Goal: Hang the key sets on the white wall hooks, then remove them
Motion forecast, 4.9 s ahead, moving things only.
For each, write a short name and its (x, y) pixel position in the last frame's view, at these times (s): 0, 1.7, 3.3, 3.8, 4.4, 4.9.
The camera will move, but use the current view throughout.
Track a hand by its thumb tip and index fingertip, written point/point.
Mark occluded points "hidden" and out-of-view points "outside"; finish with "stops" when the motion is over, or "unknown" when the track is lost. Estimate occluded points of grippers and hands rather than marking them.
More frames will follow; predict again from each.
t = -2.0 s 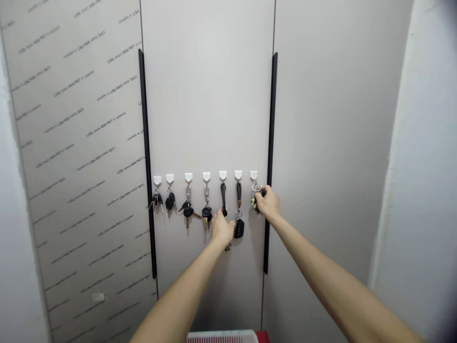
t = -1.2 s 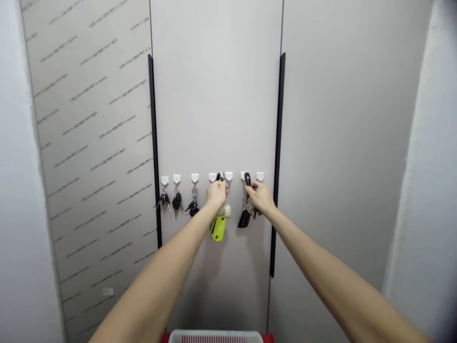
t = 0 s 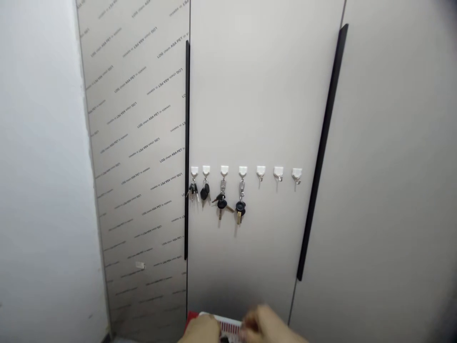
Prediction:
black and silver keys on metal clip: (222, 201) (213, 191) hidden hidden hidden hidden
black-headed keys on small ring: (206, 191) (206, 191) (206, 191) (207, 188) (207, 171) (228, 203)
bunch of small dark keys: (193, 190) (193, 190) (193, 190) (193, 190) (191, 184) (192, 174)
left hand: outside (206, 192)/(207, 191) (225, 338)/(224, 340) (194, 255)/(198, 243) (183, 184)/(187, 186) (184, 167)/(184, 170)

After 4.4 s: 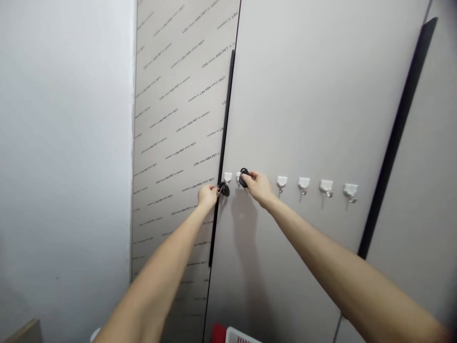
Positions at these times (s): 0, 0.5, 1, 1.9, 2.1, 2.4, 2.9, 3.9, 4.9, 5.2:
black-headed keys on small ring: (243, 178) (270, 215) (284, 230) outside outside hidden hidden hidden hidden hidden
bunch of small dark keys: (224, 190) (228, 180) (232, 183) outside outside hidden hidden hidden hidden hidden
left hand: (218, 189)/(220, 191) (221, 173)/(222, 176) (233, 171)/(231, 174) outside outside (277, 254)/(284, 295) (290, 228)/(300, 266) outside outside (287, 329)/(290, 340)
right hand: (242, 176)/(240, 178) (268, 211)/(265, 214) (281, 223)/(277, 227) outside outside (321, 268)/(329, 309) (346, 240)/(345, 277) outside outside outside/(293, 331)

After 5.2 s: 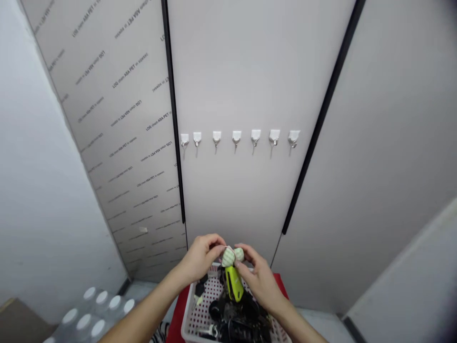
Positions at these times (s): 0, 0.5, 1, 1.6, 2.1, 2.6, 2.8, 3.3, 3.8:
key set with neon green tag and pale charm: (233, 273) (260, 249) (284, 211) (299, 163) (295, 169) (288, 176) stops
left hand: (225, 247)/(227, 254) (252, 221)/(252, 226) (269, 193)/(268, 190) (292, 160)/(294, 152) (277, 191)/(279, 183) (221, 317)/(229, 315) (226, 330)/(230, 321) (236, 341)/(237, 324) (228, 296)/(228, 295)
right hand: (237, 260)/(234, 248) (259, 225)/(256, 233) (286, 188)/(282, 195) (304, 143)/(299, 148) (307, 159)/(301, 157) (249, 330)/(243, 325) (246, 339)/(243, 326) (252, 340)/(247, 326) (260, 329)/(252, 310)

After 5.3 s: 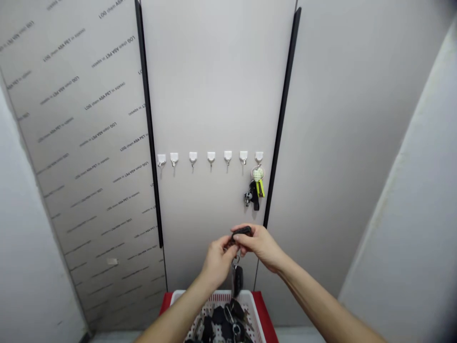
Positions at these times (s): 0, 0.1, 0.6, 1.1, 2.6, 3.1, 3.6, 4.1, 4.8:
car key fob with braided strap: (239, 262) (236, 249) (246, 194) (249, 192) (236, 199) stops
black and silver keys on metal clip: hidden hidden hidden hidden hidden hidden hidden (227, 301) (225, 264)
left hand: (238, 246)/(243, 247) (239, 237)/(243, 241) (246, 179)/(246, 181) (247, 176)/(247, 180) (215, 339)/(220, 331) (206, 340)/(213, 320) (207, 337)/(213, 324) (223, 312)/(228, 304) (224, 254)/(229, 258)
right hand: (234, 235)/(231, 232) (235, 227)/(233, 224) (244, 166)/(243, 164) unknown

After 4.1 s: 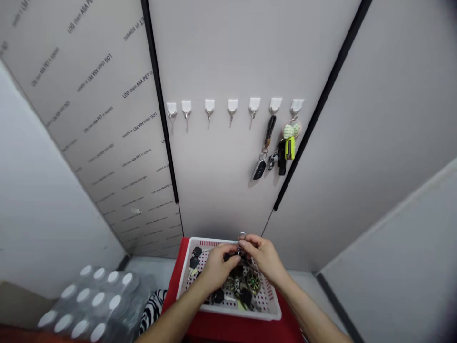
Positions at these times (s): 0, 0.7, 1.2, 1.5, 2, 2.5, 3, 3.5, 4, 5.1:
black and silver keys on metal clip: (240, 250) (241, 221) (248, 149) (251, 140) (246, 147) stops
left hand: (237, 258)/(242, 252) (243, 212)/(248, 216) (247, 138)/(252, 142) (249, 129)/(251, 134) (235, 160)/(235, 158) (215, 262)/(221, 258) (208, 287)/(212, 274) (202, 265)/(211, 256) (204, 255)/(208, 251) (216, 243)/(216, 247)
right hand: (240, 242)/(237, 243) (245, 200)/(244, 194) (254, 124)/(257, 126) (255, 116)/(255, 118) (257, 141)/(258, 141) (240, 268)/(236, 267) (229, 276)/(223, 265) (221, 286)/(212, 273) (217, 261)/(217, 268) (228, 252)/(225, 239)

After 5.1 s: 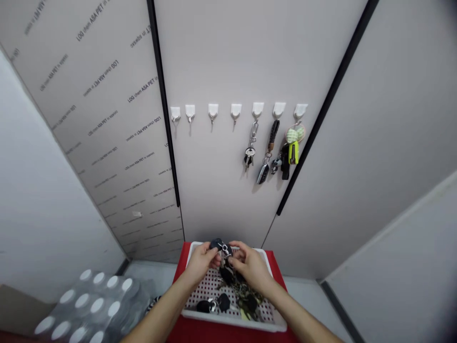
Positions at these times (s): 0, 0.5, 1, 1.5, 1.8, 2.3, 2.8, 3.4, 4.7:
black and brass keys on metal clip: (225, 253) (230, 241) (224, 237) (232, 191) (235, 147) (234, 149) stops
left hand: (219, 250)/(219, 253) (233, 243)/(235, 241) (224, 224)/(226, 233) (234, 185)/(235, 187) (233, 140)/(233, 138) (233, 144)/(233, 143) (218, 229)/(223, 227) (223, 276)/(224, 272) (221, 253)/(217, 260)
right hand: (231, 259)/(228, 246) (236, 229)/(237, 235) (235, 240)/(232, 240) (231, 175)/(230, 177) (235, 126)/(233, 128) (235, 130)/(233, 132) (237, 223)/(231, 222) (244, 269)/(241, 273) (231, 270)/(223, 262)

